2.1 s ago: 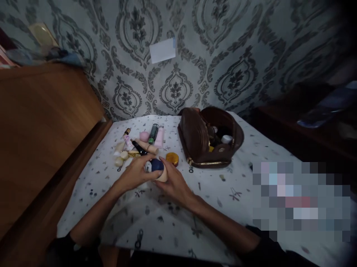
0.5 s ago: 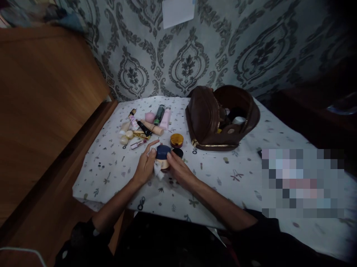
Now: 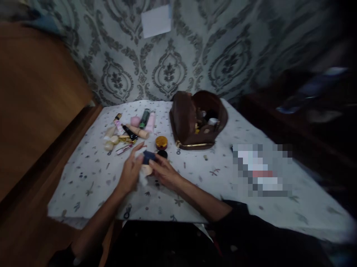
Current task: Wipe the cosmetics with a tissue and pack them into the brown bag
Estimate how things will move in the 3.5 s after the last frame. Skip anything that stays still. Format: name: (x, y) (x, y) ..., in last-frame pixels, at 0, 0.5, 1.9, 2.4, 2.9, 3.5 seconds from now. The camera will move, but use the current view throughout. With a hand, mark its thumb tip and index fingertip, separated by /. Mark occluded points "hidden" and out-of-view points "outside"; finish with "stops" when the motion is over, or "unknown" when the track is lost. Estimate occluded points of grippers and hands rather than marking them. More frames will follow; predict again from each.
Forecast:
cream jar with navy lid: (148, 162) (147, 159) (147, 167) (149, 157) (155, 155) (200, 107)
white tissue: (143, 175) (141, 157) hidden hidden (146, 157) (166, 138)
left hand: (142, 153)/(144, 145) (150, 158)/(143, 145) unknown
right hand: (149, 161)/(144, 155) (160, 154)/(150, 159) (154, 170)/(147, 157) (146, 171)/(151, 145) (155, 168)/(157, 143) (201, 107)/(211, 88)

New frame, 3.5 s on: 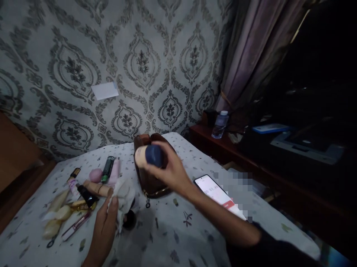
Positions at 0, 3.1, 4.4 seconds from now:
cream jar with navy lid: (148, 156) (148, 141) (148, 141)
white tissue: (124, 197) (89, 192) (109, 201)
left hand: (115, 195)/(119, 192) (77, 194)/(89, 189) (111, 200)/(115, 187)
right hand: (143, 163)/(149, 144) (128, 188)/(121, 183) (112, 205)/(116, 192)

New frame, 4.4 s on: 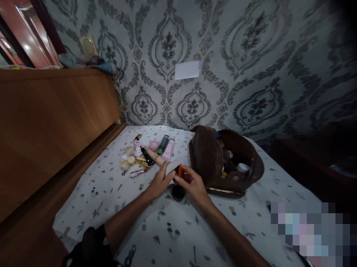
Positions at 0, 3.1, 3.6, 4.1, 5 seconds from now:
white tissue: (171, 171) hidden (163, 170) (168, 176) (179, 189)
small jar with amber lid: (180, 172) hidden (227, 142) (224, 146) hidden
small jar with black lid: (178, 193) (178, 193) (178, 193) (178, 193) (184, 197)
right hand: (175, 176)/(176, 167) (221, 142)/(222, 139) (231, 131)/(225, 131) (180, 199)/(179, 182) (177, 195)/(177, 193)

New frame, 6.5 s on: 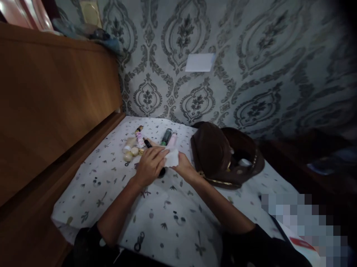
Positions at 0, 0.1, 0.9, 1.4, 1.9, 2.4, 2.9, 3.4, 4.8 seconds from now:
white tissue: (172, 158) (179, 166) (165, 179) (165, 172) (169, 162) (183, 171) (182, 168) (187, 170) (171, 165)
round pink jar: hidden hidden (169, 175) (170, 173) (173, 171) (182, 176) hidden hidden (171, 173)
left hand: (162, 157)/(168, 151) (171, 165)/(177, 158) (175, 161)/(176, 170) (169, 157)/(169, 168) (173, 160)/(174, 165) (181, 174)/(184, 166) (182, 175)/(182, 161) (183, 178)/(188, 164) (171, 157)/(178, 160)
right hand: (161, 161)/(163, 154) (164, 170)/(167, 163) (171, 183)/(173, 168) (170, 184)/(174, 168) (172, 180)/(176, 163) (176, 177)/(179, 164) (176, 180)/(180, 162) (176, 178)/(180, 166) (172, 186)/(176, 161)

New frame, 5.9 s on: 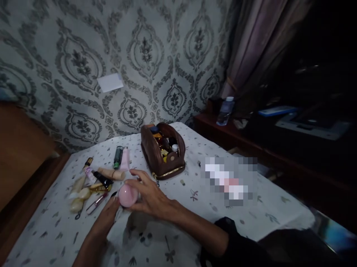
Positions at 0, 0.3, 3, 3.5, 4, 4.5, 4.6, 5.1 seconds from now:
white tissue: (120, 217) (124, 221) hidden hidden (80, 186) (122, 188) stops
small jar with black lid: (114, 195) (114, 195) (114, 195) (114, 195) (114, 195) (127, 195) (128, 194) (126, 196)
round pink jar: (128, 195) (139, 192) (164, 141) stops
left hand: (119, 191)/(123, 191) (128, 189)/(130, 188) unknown
right hand: (124, 212)/(123, 182) (137, 208)/(134, 182) (163, 139)/(161, 132) (127, 232)/(120, 227) (133, 234)/(109, 235) (125, 197)/(124, 196) stops

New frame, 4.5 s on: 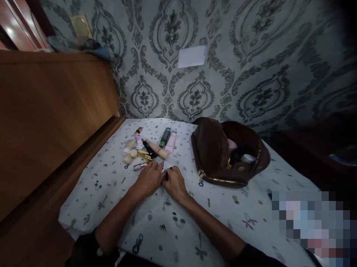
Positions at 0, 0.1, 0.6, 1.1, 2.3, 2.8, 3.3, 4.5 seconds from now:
white tissue: (165, 168) (165, 169) (165, 168) (166, 171) (157, 176) (155, 176) (157, 176) (164, 171)
small jar with black lid: (167, 175) (168, 175) (166, 176) (168, 175) (165, 171) (162, 170) (163, 169) (173, 163)
left hand: (163, 172)/(164, 165) (164, 174)/(163, 164) (164, 174)/(161, 165) (160, 174)/(162, 172) (164, 160)/(162, 167) (165, 158)/(161, 171) (159, 155)/(162, 171) (164, 162)/(166, 172)
right hand: (164, 177)/(163, 175) (165, 176)/(163, 176) (166, 176)/(163, 176) (165, 176)/(163, 174) (157, 174)/(162, 166) (156, 177)/(161, 162) (160, 174)/(162, 163) (174, 165)/(174, 162)

